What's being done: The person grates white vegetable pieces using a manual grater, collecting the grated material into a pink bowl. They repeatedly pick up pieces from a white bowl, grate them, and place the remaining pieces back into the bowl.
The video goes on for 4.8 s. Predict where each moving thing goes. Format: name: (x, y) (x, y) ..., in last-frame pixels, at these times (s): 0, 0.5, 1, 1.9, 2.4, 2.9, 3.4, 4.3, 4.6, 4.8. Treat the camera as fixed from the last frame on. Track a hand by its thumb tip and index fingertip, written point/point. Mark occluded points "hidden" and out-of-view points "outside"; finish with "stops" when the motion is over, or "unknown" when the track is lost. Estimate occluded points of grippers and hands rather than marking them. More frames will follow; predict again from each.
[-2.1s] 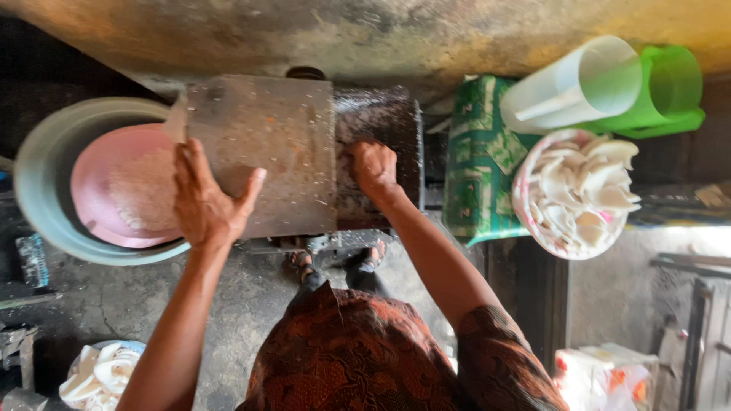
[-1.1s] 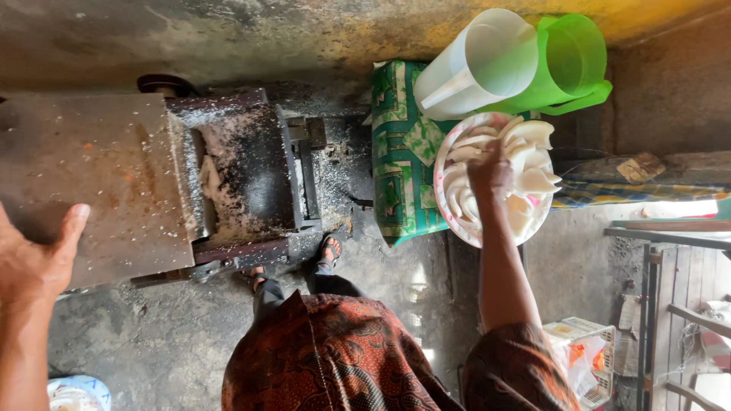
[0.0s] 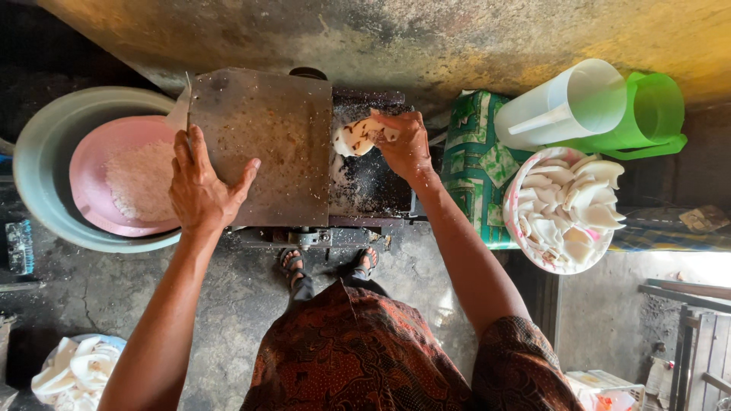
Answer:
white coconut piece with brown specks: (358, 137) (348, 138) (350, 130) (352, 169) (346, 173) (352, 153) (360, 137) (344, 152) (350, 155) (350, 155)
right hand: (372, 135)/(376, 112) (360, 137)/(359, 118) (354, 130)/(357, 109) (362, 178)/(362, 157) (353, 181)/(349, 160) (367, 162)/(362, 139) (370, 147)/(367, 126) (345, 159)/(342, 146) (369, 161)/(364, 153) (365, 160)/(359, 155)

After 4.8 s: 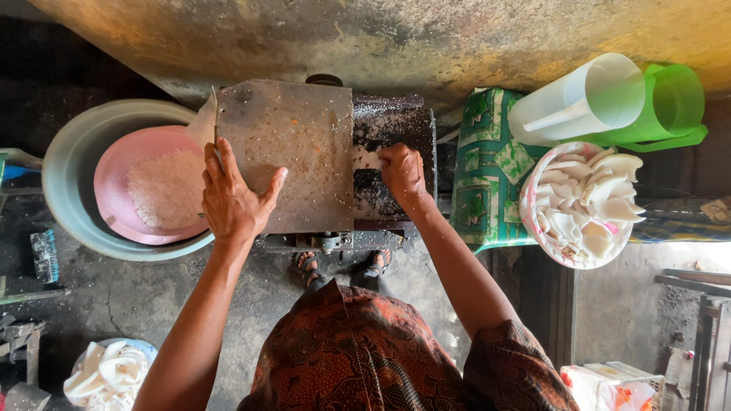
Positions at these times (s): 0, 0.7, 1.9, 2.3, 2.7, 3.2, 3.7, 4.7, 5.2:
small brown-speckled coconut piece: hidden hidden hidden (589, 251) (631, 222) (631, 186) (408, 161) (365, 158) (365, 153)
left hand: (283, 170)/(220, 138) (285, 169)/(219, 137) (287, 169)/(236, 138) (262, 171)/(231, 159) unknown
right hand: (382, 163)/(377, 158) (371, 159)/(363, 156) (546, 217)/(552, 210) (580, 249)/(579, 246) (637, 221)/(641, 217) (633, 190)/(641, 193) (414, 167)/(410, 140) (371, 159)/(362, 149) (378, 157)/(370, 150)

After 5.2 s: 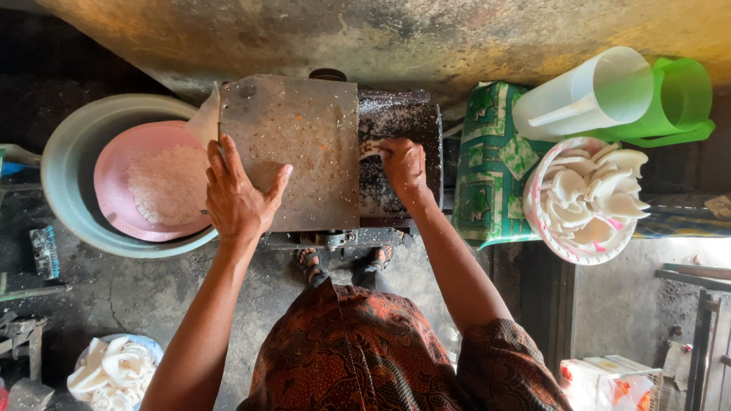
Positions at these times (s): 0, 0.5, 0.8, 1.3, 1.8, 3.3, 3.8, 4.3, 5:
rounded white coconut piece: (568, 185) (568, 185) (568, 185) (568, 185) (569, 189) (370, 168) (388, 150) (366, 148) (364, 164)
left hand: (290, 167)/(224, 135) (290, 167)/(223, 134) (291, 167)/(225, 134) (296, 170)/(238, 133) (268, 170)/(227, 155) (288, 167)/(225, 134) stops
right hand: (383, 153)/(375, 146) (378, 155)/(370, 153) (374, 157)/(366, 155) (389, 160)/(385, 152) (551, 202)/(576, 187) (388, 164)/(379, 163) (408, 154)/(399, 140) (377, 146)/(373, 144) (367, 156)/(375, 151)

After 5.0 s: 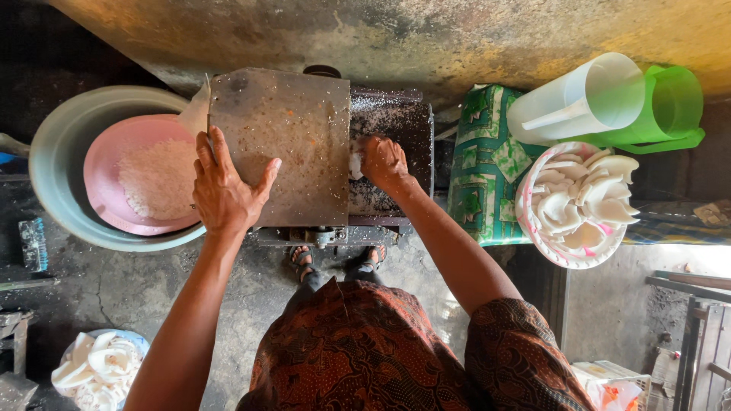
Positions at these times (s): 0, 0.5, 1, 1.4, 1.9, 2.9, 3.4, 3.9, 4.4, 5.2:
curved white coconut piece: (555, 211) (555, 211) (555, 211) (555, 211) (555, 211) (555, 211) (555, 211) (561, 204) (567, 192) (366, 146)
left hand: (279, 161)/(213, 128) (279, 162)/(215, 127) (280, 161)/(215, 127) (279, 161)/(213, 127) (279, 160)/(213, 127) (278, 162)/(214, 127) (278, 164)/(218, 128) (257, 163)/(224, 155) (261, 165)/(217, 141) (277, 162)/(216, 128)
right hand: (361, 154)/(369, 150) (383, 171)/(378, 162) (377, 166)/(370, 158) (368, 160)/(366, 154) (361, 162)/(364, 160) (364, 163)/(355, 160) (358, 168)/(351, 165) (543, 201)/(562, 195) (574, 200)/(572, 197) (375, 143)/(371, 131)

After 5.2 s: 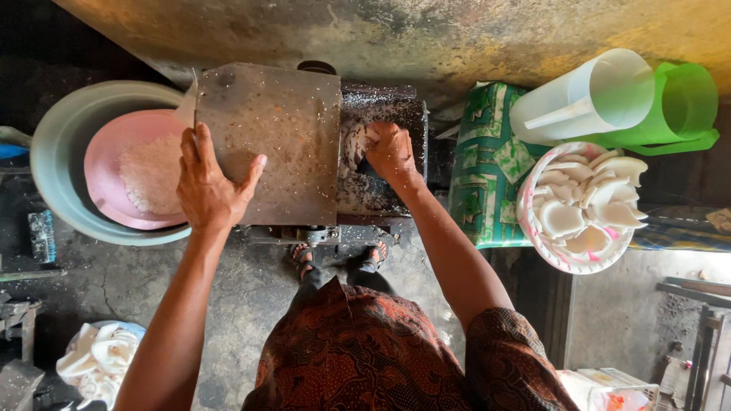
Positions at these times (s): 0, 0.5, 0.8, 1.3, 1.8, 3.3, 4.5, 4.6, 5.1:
curved white coconut piece: (360, 143) (355, 139) (353, 135) (359, 166) (353, 169) hidden hidden hidden hidden
large round speckled coconut piece: (561, 218) (561, 218) (561, 218) (561, 218) (561, 218) (561, 218) (547, 209) (543, 210) (513, 185)
left hand: (263, 158)/(201, 123) (265, 156)/(201, 121) (264, 157)/(201, 123) (265, 157)/(202, 121) (265, 157)/(200, 122) (267, 157)/(202, 120) (242, 157)/(217, 153) (245, 157)/(221, 150) (262, 154)/(207, 124)
right hand: (371, 140)/(367, 128) (358, 135)/(358, 123) (355, 133)/(349, 122) (368, 172)/(368, 164) (356, 171)/(354, 165) (362, 152)/(354, 156) (534, 215)/(569, 205) (537, 216)/(556, 207) (541, 184)/(546, 154)

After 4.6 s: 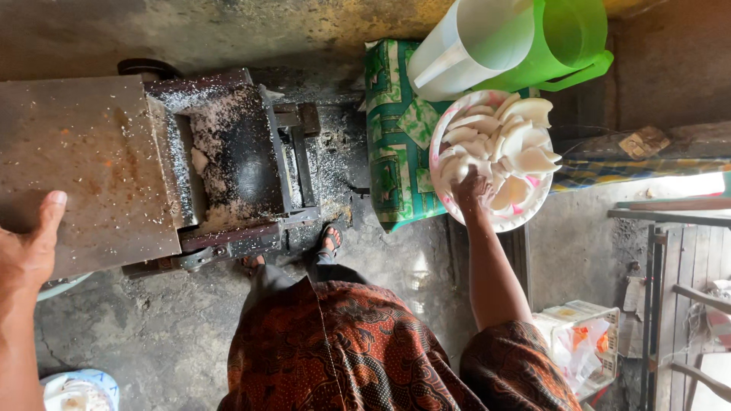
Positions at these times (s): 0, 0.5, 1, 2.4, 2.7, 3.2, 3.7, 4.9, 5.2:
large round speckled coconut piece: (459, 170) (375, 162) (208, 151) (207, 154) (208, 157) (209, 166) (220, 166) (208, 160) (197, 165)
left hand: (57, 193)/(26, 190) (52, 191)/outside (72, 207)/outside (82, 205)/outside (79, 204)/outside (78, 205)/outside stops
right hand: (455, 177)/(474, 164) (401, 155)/(406, 119) (241, 143)/(228, 112) (226, 152)/(226, 134) (223, 156)/(224, 135) (234, 171)/(226, 146) (248, 170)/(242, 162) (232, 149)/(217, 140) (216, 153)/(204, 137)

